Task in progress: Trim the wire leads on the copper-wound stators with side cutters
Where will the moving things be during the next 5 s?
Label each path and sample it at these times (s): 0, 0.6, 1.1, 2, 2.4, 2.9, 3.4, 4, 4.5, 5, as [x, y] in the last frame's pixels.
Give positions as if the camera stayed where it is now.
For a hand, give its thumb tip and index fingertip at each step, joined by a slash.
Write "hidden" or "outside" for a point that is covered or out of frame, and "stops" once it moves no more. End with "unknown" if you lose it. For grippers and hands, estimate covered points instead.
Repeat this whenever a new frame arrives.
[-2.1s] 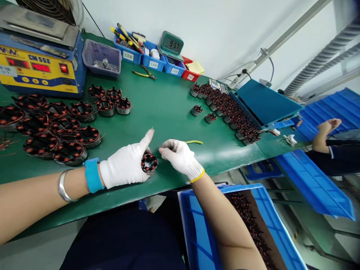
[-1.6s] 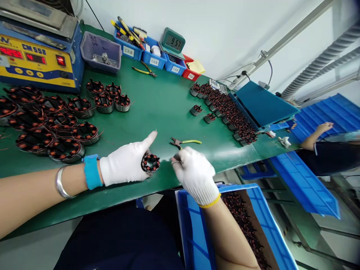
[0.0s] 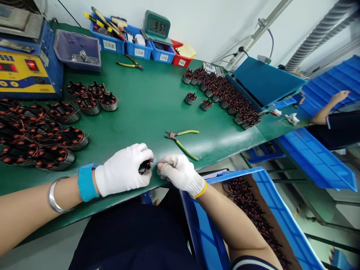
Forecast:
copper-wound stator: [144, 167] [145, 168] [145, 167] [146, 163] [144, 164] [144, 164] [145, 162] [157, 149] [153, 152] [151, 158]
left hand: [147, 169]/[147, 167] [148, 167]/[150, 169] [149, 169]/[151, 166] [150, 165]/[152, 162] [150, 163]/[149, 165] [149, 164]/[149, 166] [150, 165]/[151, 151] [152, 169]/[154, 153] [154, 163]/[158, 152] [148, 163]/[154, 154]
right hand: [160, 166]/[161, 175] [170, 165]/[169, 167] [152, 170]/[155, 171] [158, 163]/[157, 168] [165, 160]/[167, 169] [159, 163]/[160, 160] [153, 164]/[155, 168] [165, 158]/[164, 163] [164, 161]/[164, 168] [163, 160]/[162, 169]

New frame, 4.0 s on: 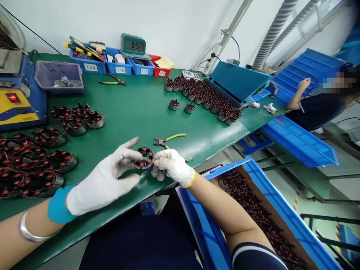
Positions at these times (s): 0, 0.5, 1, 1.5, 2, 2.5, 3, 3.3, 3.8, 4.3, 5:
green-handled side cutters: [166, 142] [166, 142] [166, 142] [166, 142] [167, 144] [168, 144] [147, 170] [144, 169] [155, 156] [171, 137] [181, 142]
copper-wound stator: [144, 158] [145, 161] [147, 167] [136, 166] [127, 159] [124, 154] [124, 153] [123, 153] [117, 159] [175, 112] [175, 112]
left hand: [140, 178]/[141, 162] [141, 171]/[146, 161] [138, 173]/[142, 163] [134, 170]/[133, 161] [125, 159]/[125, 162] [125, 155]/[124, 158] [127, 152]/[125, 156] [127, 152]/[126, 156] [127, 168]/[118, 146] [140, 123]/[128, 109] [115, 175]/[129, 152]
right hand: [154, 165]/[153, 170] [153, 168]/[154, 175] [151, 168]/[152, 176] [158, 162]/[158, 163] [174, 160]/[173, 134] [172, 152]/[175, 146] [153, 181]/[136, 165] [144, 178]/[134, 165] [152, 160]/[147, 150] [165, 145]/[169, 128] [155, 157]/[156, 139]

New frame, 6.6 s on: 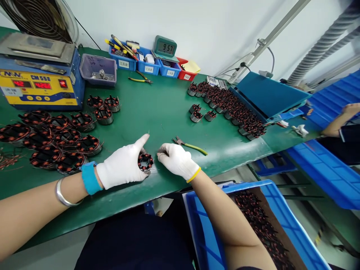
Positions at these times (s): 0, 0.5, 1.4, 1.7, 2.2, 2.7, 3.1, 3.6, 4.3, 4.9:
copper-wound stator: [145, 161] [145, 164] [146, 164] [147, 165] [146, 164] [149, 167] [151, 168] [150, 166] [168, 167] [158, 169]
left hand: [148, 169]/[149, 133] [147, 172]/[150, 131] [148, 169]/[151, 137] [148, 168]/[154, 142] [154, 169]/[152, 165] [153, 168]/[152, 170] [153, 169]/[153, 171] [153, 168]/[155, 149] [150, 176]/[147, 174] [153, 185]/[158, 167]
right hand: [157, 153]/[158, 155] [156, 153]/[158, 156] [160, 167]/[157, 167] [161, 168]/[161, 167] [160, 168]/[161, 170] [165, 165]/[165, 169] [166, 167]/[168, 159] [157, 168]/[158, 172] [170, 162]/[169, 167] [166, 170]/[167, 177]

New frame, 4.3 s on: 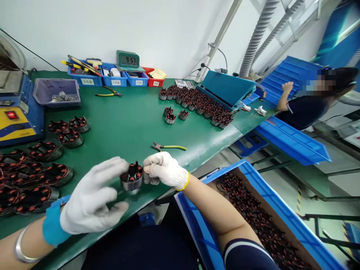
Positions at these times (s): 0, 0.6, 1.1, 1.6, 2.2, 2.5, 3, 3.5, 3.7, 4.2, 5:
green-handled side cutters: [164, 149] [164, 149] [164, 149] [164, 149] [158, 150] [142, 177] [138, 175] [159, 153] [175, 142] [167, 140] [161, 144]
copper-wound stator: [132, 176] [130, 178] [127, 172] [122, 169] [117, 163] [118, 163] [120, 163] [112, 169] [128, 155] [164, 122] [164, 122]
copper-wound stator: [70, 137] [70, 137] [70, 137] [70, 137] [70, 137] [70, 137] [70, 137] [70, 137] [70, 137] [70, 137] [130, 179]
left hand: [124, 189]/[120, 188] [129, 197]/[130, 178] [128, 180]/[128, 161] [123, 174]/[123, 166] [121, 162]/[120, 167] [121, 161]/[122, 165] [122, 161]/[123, 165] [116, 177]/[109, 169] [135, 163]/[126, 159] [149, 141]/[139, 131] [136, 190]/[130, 167]
right hand: [143, 170]/[144, 174] [142, 178]/[144, 184] [137, 175]/[134, 166] [167, 169]/[172, 141] [162, 160]/[163, 152] [152, 192]/[138, 183] [140, 188]/[133, 182] [157, 159]/[153, 153] [170, 147]/[172, 139] [161, 151]/[167, 135] [141, 182]/[141, 165]

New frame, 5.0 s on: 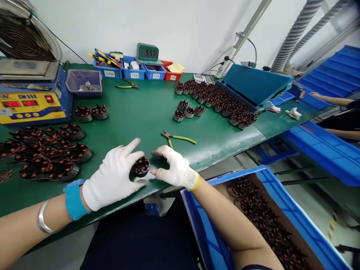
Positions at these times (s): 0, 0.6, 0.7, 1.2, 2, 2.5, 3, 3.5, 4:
left hand: [144, 177]/[141, 155] [145, 167]/[141, 142] [144, 167]/[141, 142] [144, 167]/[141, 144] [141, 166]/[136, 138] [140, 169]/[144, 141] [142, 169]/[146, 141] [141, 169]/[145, 142] [143, 170]/[146, 148]
right hand: [150, 171]/[151, 154] [150, 165]/[150, 161] [148, 167]/[146, 166] [155, 164]/[158, 167] [152, 161]/[134, 149] [156, 164]/[151, 162] [155, 167]/[154, 163] [158, 173]/[160, 151] [149, 165]/[149, 165]

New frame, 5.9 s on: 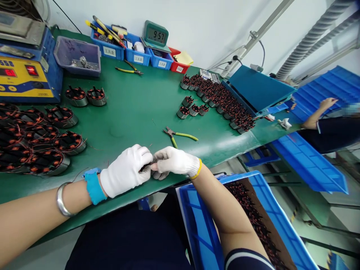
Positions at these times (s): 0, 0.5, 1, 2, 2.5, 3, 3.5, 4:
copper-wound stator: [145, 167] [145, 169] [143, 167] [154, 155] [154, 165] [154, 154] [149, 166] [141, 161]
left hand: [149, 166]/[148, 168] [147, 169]/[147, 169] [147, 167]/[146, 168] [149, 171]/[152, 154] [150, 152]/[152, 163] [154, 162]/[156, 151] [152, 173]/[156, 154] [145, 166]/[144, 153]
right hand: [152, 168]/[153, 167] [151, 166]/[154, 172] [144, 170]/[151, 172] [165, 159]/[164, 167] [165, 161]/[166, 170] [165, 159]/[166, 168] [161, 163]/[163, 171] [160, 159]/[158, 157]

